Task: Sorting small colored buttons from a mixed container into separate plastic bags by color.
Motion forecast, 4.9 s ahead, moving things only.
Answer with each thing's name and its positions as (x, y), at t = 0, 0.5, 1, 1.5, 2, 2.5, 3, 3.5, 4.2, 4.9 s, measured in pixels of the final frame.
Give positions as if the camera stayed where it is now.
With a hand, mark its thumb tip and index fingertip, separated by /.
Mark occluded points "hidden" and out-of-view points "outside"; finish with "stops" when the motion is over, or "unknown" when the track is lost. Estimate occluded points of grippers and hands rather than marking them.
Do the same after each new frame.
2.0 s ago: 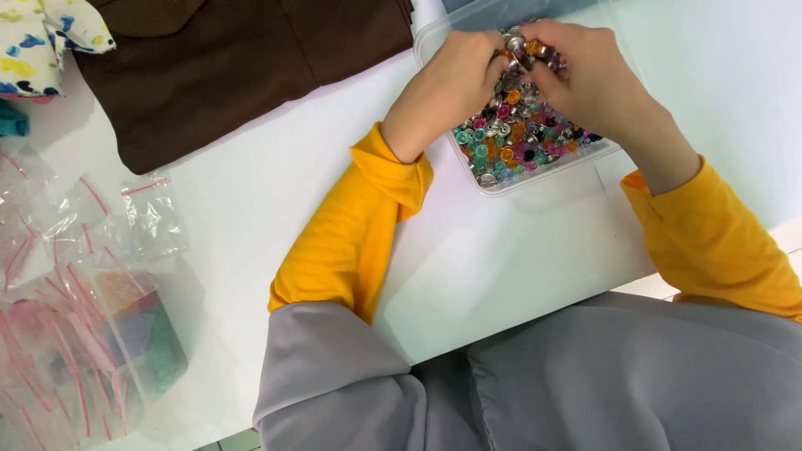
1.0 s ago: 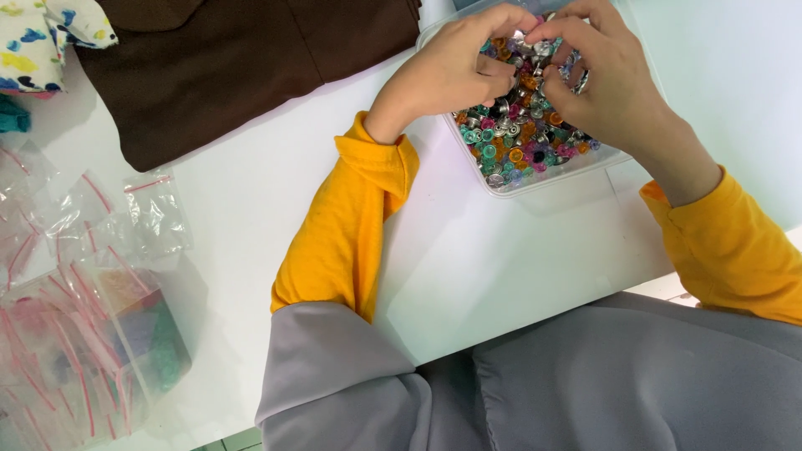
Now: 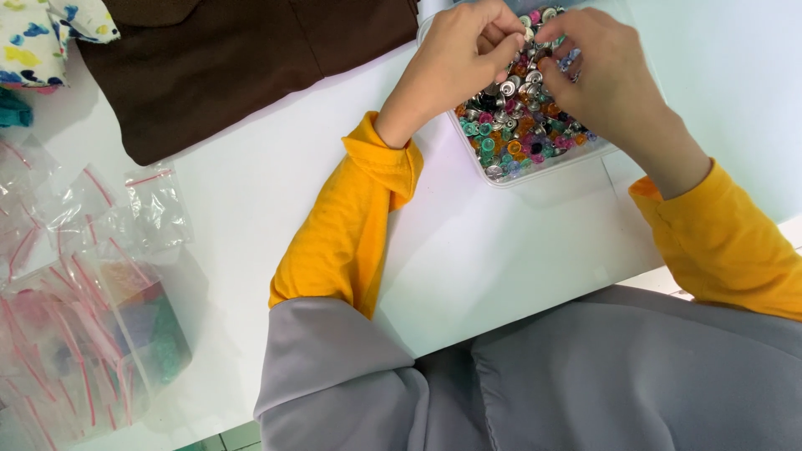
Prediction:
orange button: hidden (473, 45) (361, 167) (340, 170) (343, 172) (346, 171) stops
left hand: (522, 37)/(519, 47) (474, 53)/(478, 36) (364, 170)/(361, 165) (339, 178)/(339, 155) (345, 180)/(339, 152) (347, 176)/(343, 165) (352, 177)/(342, 162) (425, 160)/(422, 135) (486, 133)/(512, 113) (509, 78)/(537, 71)
right hand: (546, 61)/(541, 40) (544, 58)/(540, 37) (377, 218)/(365, 217) (370, 170)/(359, 161) (366, 169)/(360, 149) (366, 165)/(366, 152) (367, 170)/(366, 150) (474, 159)/(450, 172) (550, 108)/(537, 92) (573, 57)/(542, 53)

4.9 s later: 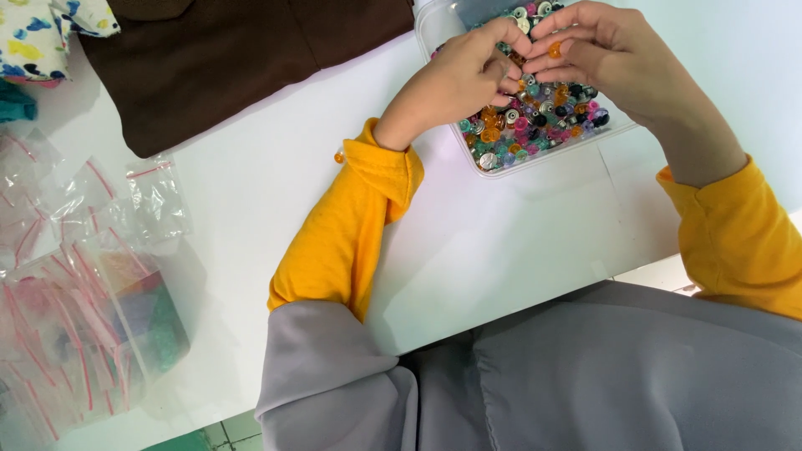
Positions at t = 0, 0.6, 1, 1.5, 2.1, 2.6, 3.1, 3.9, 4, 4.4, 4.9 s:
orange button: hidden hidden hidden hidden (441, 70) (270, 174) (284, 178) (289, 185) stops
orange button: (554, 50) (557, 45) (561, 35) (563, 35) (524, 47) (361, 209) (313, 172) stops
left hand: (498, 66)/(526, 58) (508, 71)/(517, 81) (528, 79)/(519, 87) (531, 54)/(524, 60) (434, 78)/(452, 68) (277, 180)/(254, 160) (288, 184)/(287, 174) (296, 189)/(287, 174) (296, 190)/(287, 173) (328, 179)/(322, 161) (489, 122)/(483, 127)
right hand: (561, 43)/(529, 39) (567, 43)/(539, 37) (567, 26)/(549, 30) (554, 45)/(545, 35) (522, 58)/(520, 43) (364, 211)/(350, 204) (317, 176)/(308, 172) (327, 178)/(310, 164) (328, 179)/(311, 167) (382, 196)/(367, 196) (525, 99)/(518, 83)

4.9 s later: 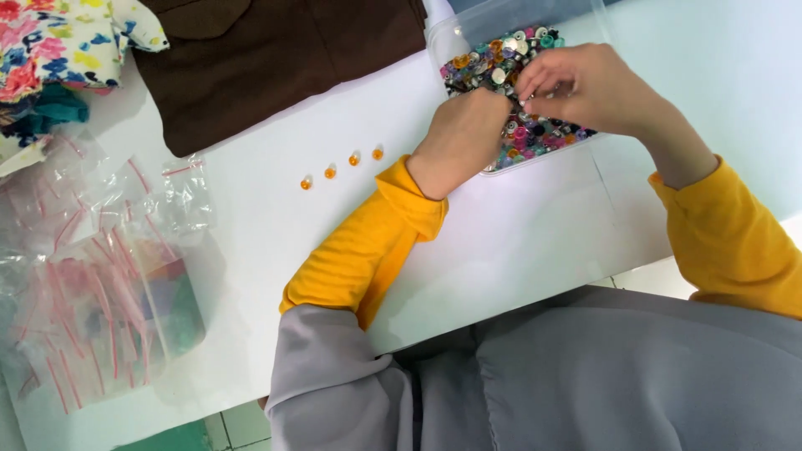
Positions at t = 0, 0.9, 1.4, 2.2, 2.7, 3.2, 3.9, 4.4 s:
orange button: hidden hidden hidden hidden hidden (377, 141) (361, 194) (364, 175)
orange button: hidden hidden (489, 136) (513, 86) (515, 76) (432, 160) (391, 173) (391, 169)
left hand: (493, 134)/(488, 137) (480, 95)/(472, 105) (481, 80)/(498, 82) (510, 107)/(498, 94) (510, 87)/(495, 84) (378, 156)/(369, 129) (365, 200)/(355, 195) (372, 183)/(356, 174)
right hand: (525, 111)/(519, 97) (508, 129)/(494, 126) (495, 139)/(491, 134) (517, 91)/(513, 90) (519, 88)/(516, 83) (440, 156)/(421, 163) (390, 174)/(387, 166) (398, 172)/(392, 162)

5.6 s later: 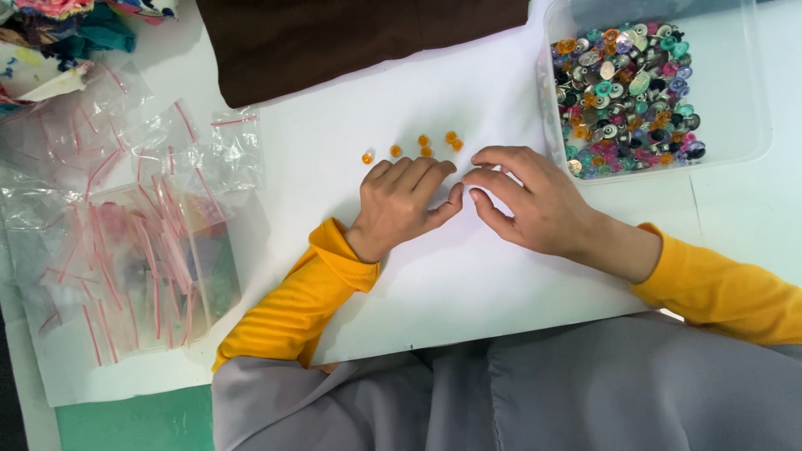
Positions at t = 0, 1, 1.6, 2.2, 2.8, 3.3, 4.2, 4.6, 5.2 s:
orange button: hidden hidden hidden hidden (593, 81) (379, 139) (369, 157) (365, 156) (361, 155)
orange button: hidden hidden hidden (648, 37) (664, 16) (459, 162) (400, 159) (398, 155) (395, 154)
left hand: (456, 184)/(452, 168) (568, 99)/(573, 119) (570, 97)/(574, 119) (590, 98)/(613, 77) (601, 86)/(595, 85) (389, 143)/(381, 134) (369, 178)/(365, 143) (364, 170)/(376, 150) (366, 165)/(362, 147)
right hand: (478, 189)/(467, 180) (608, 102)/(610, 89) (633, 74)/(628, 52) (671, 30)/(637, 33) (675, 29)/outside (474, 165)/(465, 165) (401, 164)/(394, 147) (399, 156)/(392, 149) (396, 155)/(389, 147)

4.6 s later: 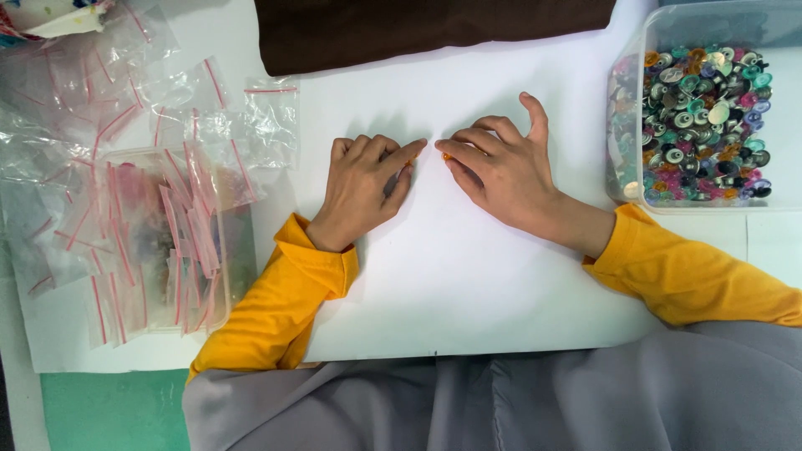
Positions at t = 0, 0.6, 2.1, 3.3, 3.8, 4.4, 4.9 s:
orange button: hidden hidden hidden hidden hidden (714, 123) (398, 143)
orange button: hidden hidden hidden (745, 101) (754, 96) (781, 75) (565, 103)
left hand: (408, 167)/(424, 147) (410, 161)/(408, 141) (618, 150)/(628, 165) (681, 153)/(693, 145) (629, 159)/(631, 175) (690, 129)/(713, 121) (383, 146)/(383, 146)
right hand: (448, 156)/(441, 148) (444, 155)/(437, 146) (679, 167)/(686, 165) (740, 105)/(749, 112) (726, 107)/(722, 94) (748, 81)/(759, 68) (590, 162)/(575, 152)

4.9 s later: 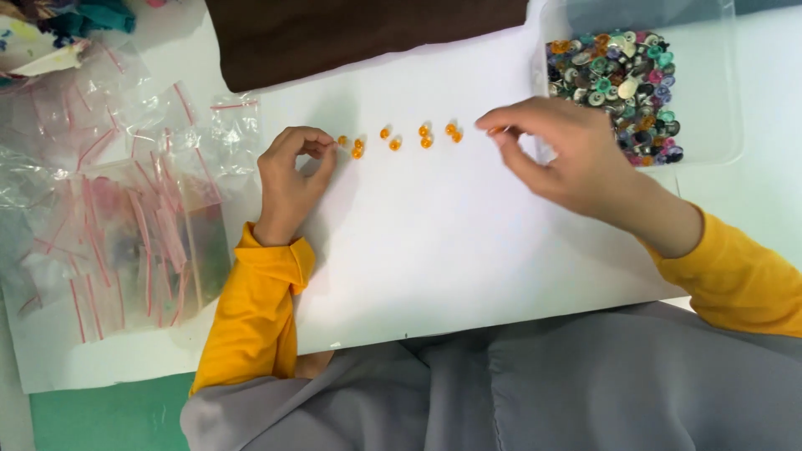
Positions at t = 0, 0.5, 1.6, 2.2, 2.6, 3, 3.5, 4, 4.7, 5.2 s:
orange button: (342, 140) hidden (320, 168) (320, 168) (320, 168) (320, 168) (320, 168) (320, 168) (331, 170) (352, 201)
orange button: (477, 89) (332, 123) (330, 160) (330, 160) (330, 160) (330, 160) hidden hidden hidden hidden
small clear zip bag: (236, 135) (236, 135) (236, 135) (265, 106) (298, 117) (288, 138) (284, 144) (289, 141) (279, 128) (275, 130)
left hand: (330, 145)/(328, 144) (299, 150)/(307, 126) (316, 167)/(300, 155) (287, 150)/(285, 127) (304, 159)/(309, 143) (342, 153)/(284, 120) (334, 149)/(283, 119) (332, 151)/(285, 118) (301, 135)/(252, 108) (303, 139)/(245, 110)
right hand: (496, 134)/(482, 127) (340, 129)/(334, 122) (339, 145)/(328, 141) (340, 110)/(327, 94) (322, 116)/(313, 115) (304, 135)/(310, 132) (296, 152)/(299, 147) (307, 140)/(294, 119) (349, 162)/(338, 170) (358, 196)/(344, 198)

